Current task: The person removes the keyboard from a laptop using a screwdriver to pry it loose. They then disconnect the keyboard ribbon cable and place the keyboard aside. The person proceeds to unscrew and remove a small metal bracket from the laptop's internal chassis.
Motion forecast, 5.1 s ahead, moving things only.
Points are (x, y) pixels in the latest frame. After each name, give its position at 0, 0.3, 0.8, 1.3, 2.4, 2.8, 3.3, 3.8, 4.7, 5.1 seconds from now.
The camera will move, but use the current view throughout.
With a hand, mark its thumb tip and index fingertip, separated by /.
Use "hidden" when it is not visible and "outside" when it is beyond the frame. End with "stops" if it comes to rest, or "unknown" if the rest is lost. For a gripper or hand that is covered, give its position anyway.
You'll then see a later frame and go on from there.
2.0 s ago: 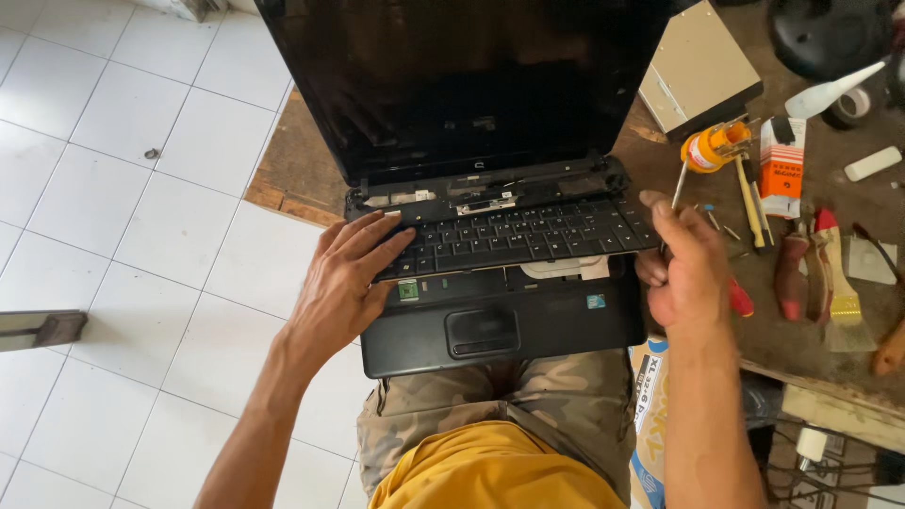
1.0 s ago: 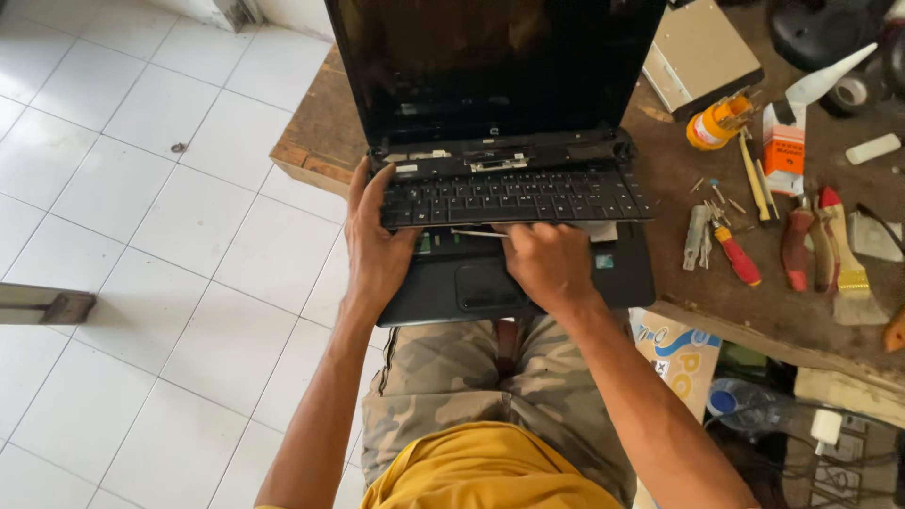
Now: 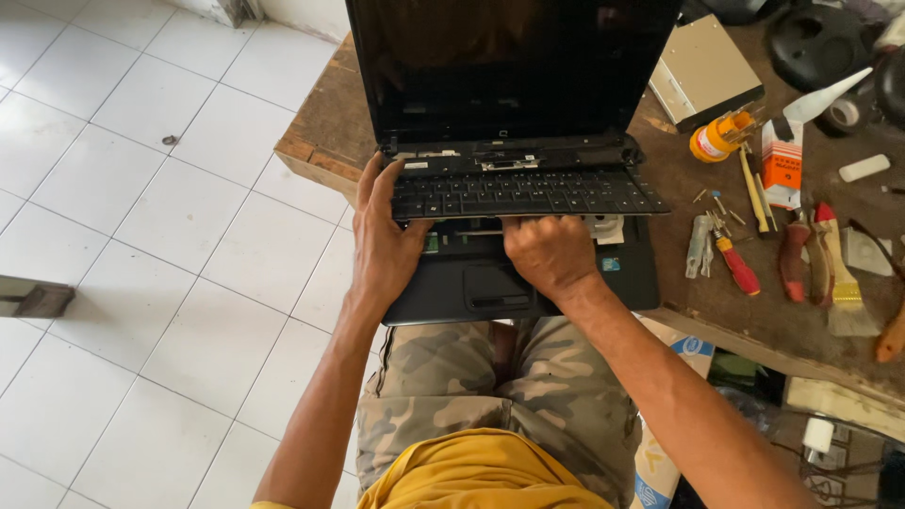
thin metal pry tool: (486, 232) (487, 235) (497, 237) (494, 235) (554, 228) (546, 227) (540, 227) (537, 228) (502, 226) (503, 229)
left hand: (434, 214)/(401, 161) (435, 213)/(403, 163) (429, 220)/(404, 161) (433, 215)/(405, 159) (504, 229)/(494, 222) (507, 215)/(494, 208) (507, 215)/(494, 208) (498, 216)/(487, 206) (485, 209)/(493, 208) (489, 216)/(496, 211)
right hand: (525, 232)/(520, 239) (528, 233)/(523, 235) (519, 238)/(512, 231) (518, 236)/(513, 230) (555, 227)/(548, 229) (550, 226)/(552, 235) (543, 226)/(552, 241) (542, 227)/(550, 240) (536, 230)/(536, 236) (532, 222)/(531, 229)

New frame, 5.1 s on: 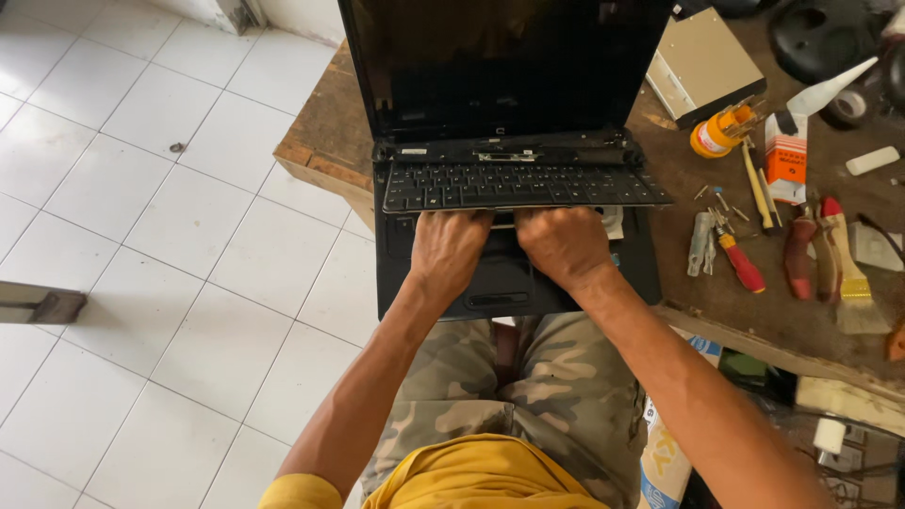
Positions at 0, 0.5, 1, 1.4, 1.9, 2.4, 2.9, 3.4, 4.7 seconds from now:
black laptop keyboard: (523, 185) (518, 186) (517, 185) (513, 185) (513, 185) (514, 187) (519, 176) (531, 170) (519, 162)
thin metal pry tool: (503, 226) (506, 228) (506, 228) (503, 230) (503, 228) (509, 238) (524, 213) (527, 208) (511, 203)
left hand: (488, 213)/(496, 208) (475, 217)/(485, 209) (480, 229)/(488, 219) (478, 234)/(485, 218) (478, 233)/(486, 217) (487, 225)/(481, 218) (501, 202)/(493, 193) (495, 208)/(491, 201) (492, 203)/(486, 194)
right hand: (532, 219)/(532, 226) (535, 218)/(531, 219) (514, 220)/(516, 207) (514, 227)/(517, 209) (516, 224)/(513, 207) (534, 239)/(533, 225) (539, 216)/(543, 210) (539, 204)/(544, 204) (523, 202)/(518, 197)

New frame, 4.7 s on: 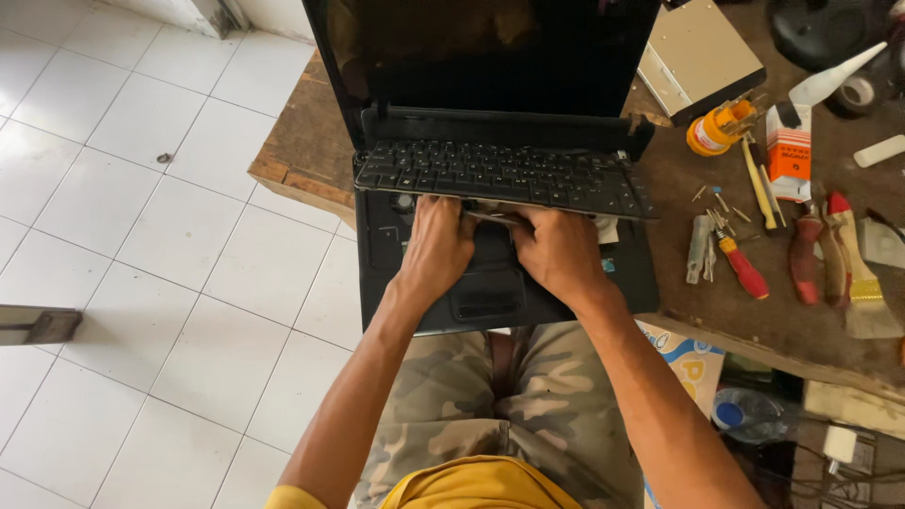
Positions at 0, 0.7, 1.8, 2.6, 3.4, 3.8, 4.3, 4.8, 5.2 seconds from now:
black laptop keyboard: (502, 174) (504, 174) (507, 176) (500, 176) (470, 181) (389, 144) (276, 169) (283, 214) (292, 244)
thin metal pry tool: (495, 218) (495, 211) (504, 209) (554, 246) hidden hidden (591, 195) (617, 221) (581, 158)
long black plastic hinge cover strip: (503, 130) (503, 130) (503, 130) (503, 130) hidden hidden (526, 166) (513, 158) (483, 147)
left hand: (475, 218)/(468, 208) (485, 220)/(477, 207) (477, 205)/(475, 204) (447, 164)/(454, 191) (339, 201)/(363, 194) (267, 188)/(302, 151) (188, 236)/(191, 198) (188, 251)/(195, 223) (198, 269)/(209, 258)
right hand: (508, 217)/(502, 211) (503, 209)/(505, 206) (501, 206)/(510, 202) (545, 237)/(551, 234) (576, 237)/(581, 229) (595, 219)/(589, 172) (590, 200)/(594, 153) (627, 220)/(626, 187) (587, 160)/(581, 129)

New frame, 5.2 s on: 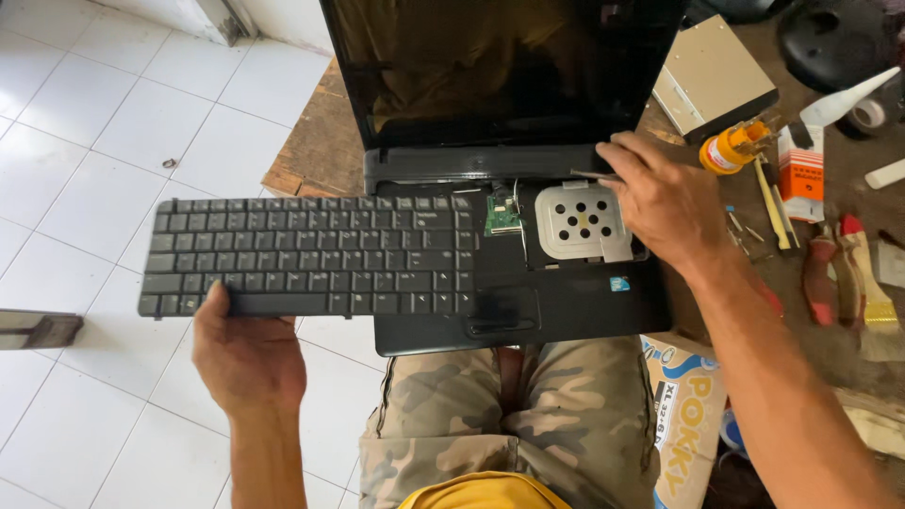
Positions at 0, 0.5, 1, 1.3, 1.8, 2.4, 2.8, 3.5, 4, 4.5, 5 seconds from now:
black laptop keyboard: (307, 257) (365, 292) (413, 297) (416, 287) (439, 282) stops
thin metal pry tool: (597, 175) (557, 193) (500, 203) (493, 207) (490, 213) (503, 192) (510, 187) (509, 189) (506, 192) (502, 192) (496, 191)
left hand: (216, 283)/(226, 272) (288, 303)/(301, 301) (347, 292)/(349, 282) (368, 281)/(338, 274) (409, 263)/(318, 257) (470, 209)/(469, 212) (488, 195)/(480, 207) (484, 191)/(479, 211) (483, 197)/(480, 214) (478, 201)/(473, 216) (486, 203)/(476, 216)
right hand: (603, 178)/(597, 147) (560, 200)/(563, 181) (512, 205)/(532, 202) (527, 193)/(533, 206) (525, 203)/(524, 207) (516, 201)/(524, 197) (510, 201)/(526, 194) (516, 200)/(523, 199) (517, 203)/(524, 197) (523, 214)/(521, 202) (521, 202)/(523, 203)

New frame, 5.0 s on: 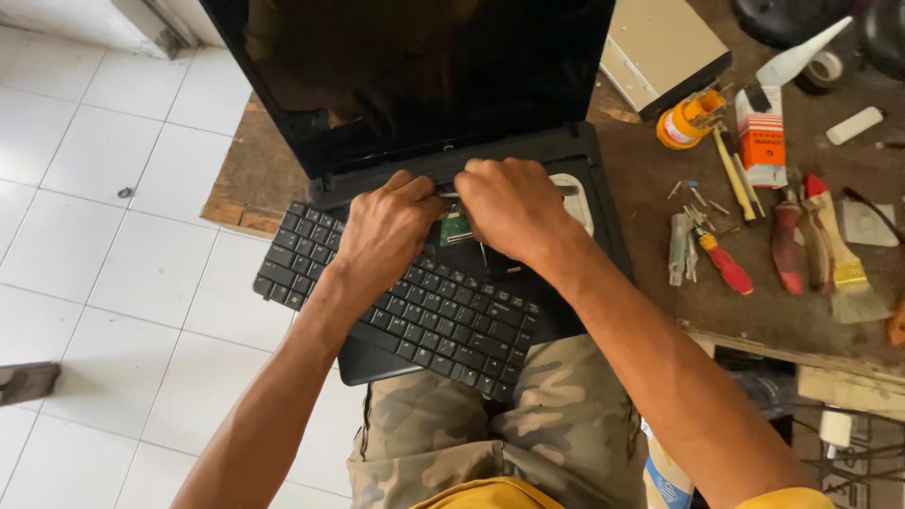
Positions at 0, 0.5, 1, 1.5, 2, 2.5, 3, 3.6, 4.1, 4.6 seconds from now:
black laptop keyboard: (399, 300) (399, 300) (399, 300) (399, 300) (399, 300) (399, 300) (401, 292) (465, 215) (491, 111) (603, 23)
thin metal pry tool: (448, 195) (449, 197) (510, 193) (508, 199) (507, 198) (519, 164) (532, 182) (523, 294) hidden hidden
long black plastic hinge cover strip: (448, 161) (448, 161) (448, 161) (448, 161) (448, 161) (452, 167) (443, 158) (384, 244) (424, 139) hidden
left hand: (438, 210)/(430, 225) (435, 210)/(432, 224) (456, 209)/(452, 193) (455, 191)/(449, 195) (442, 176)/(438, 173) (431, 311)/(393, 231) (301, 288)/(237, 273) (309, 239)/(290, 221) (317, 157)/(294, 114) (473, 255)/(458, 197)
right hand: (476, 204)/(479, 204) (479, 214)/(478, 209) (497, 201)/(519, 200) (492, 203)/(516, 203) (500, 203)/(514, 192) (528, 177)/(522, 137) (543, 183)/(523, 129) (506, 299)/(505, 243) (611, 211)/(599, 171) unknown

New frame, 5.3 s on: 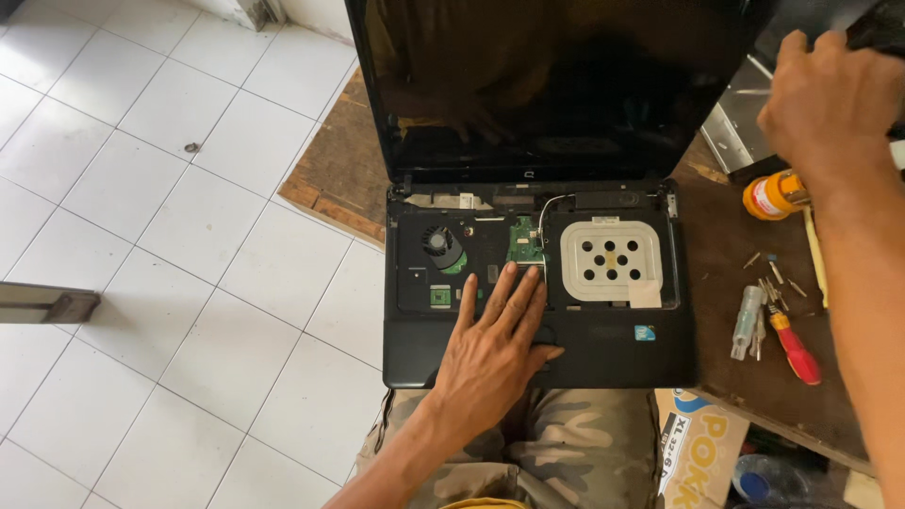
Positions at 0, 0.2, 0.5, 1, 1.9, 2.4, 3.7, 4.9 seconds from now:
black laptop keyboard: (806, 28) (772, 62) (759, 71) (791, 90) stops
thin metal pry tool: hidden (737, 119) (749, 114) (710, 246) (696, 245) (702, 242) (709, 244) (740, 277)
long black plastic hinge cover strip: hidden hidden (724, 125) (754, 128) stops
left hand: (560, 349)/(545, 284) (557, 360)/(543, 296) (532, 388)/(518, 316) (475, 378)/(459, 304) (551, 241)/(537, 200) (616, 236)/(599, 190) (595, 201)/(598, 170) (491, 304)/(496, 253)
right hand: (785, 100)/(802, 72) (744, 123)/(783, 83) (729, 130)/(783, 100) (708, 257)/(712, 240) (702, 269)/(706, 255) (705, 269)/(709, 256) (702, 270)/(708, 255) outside

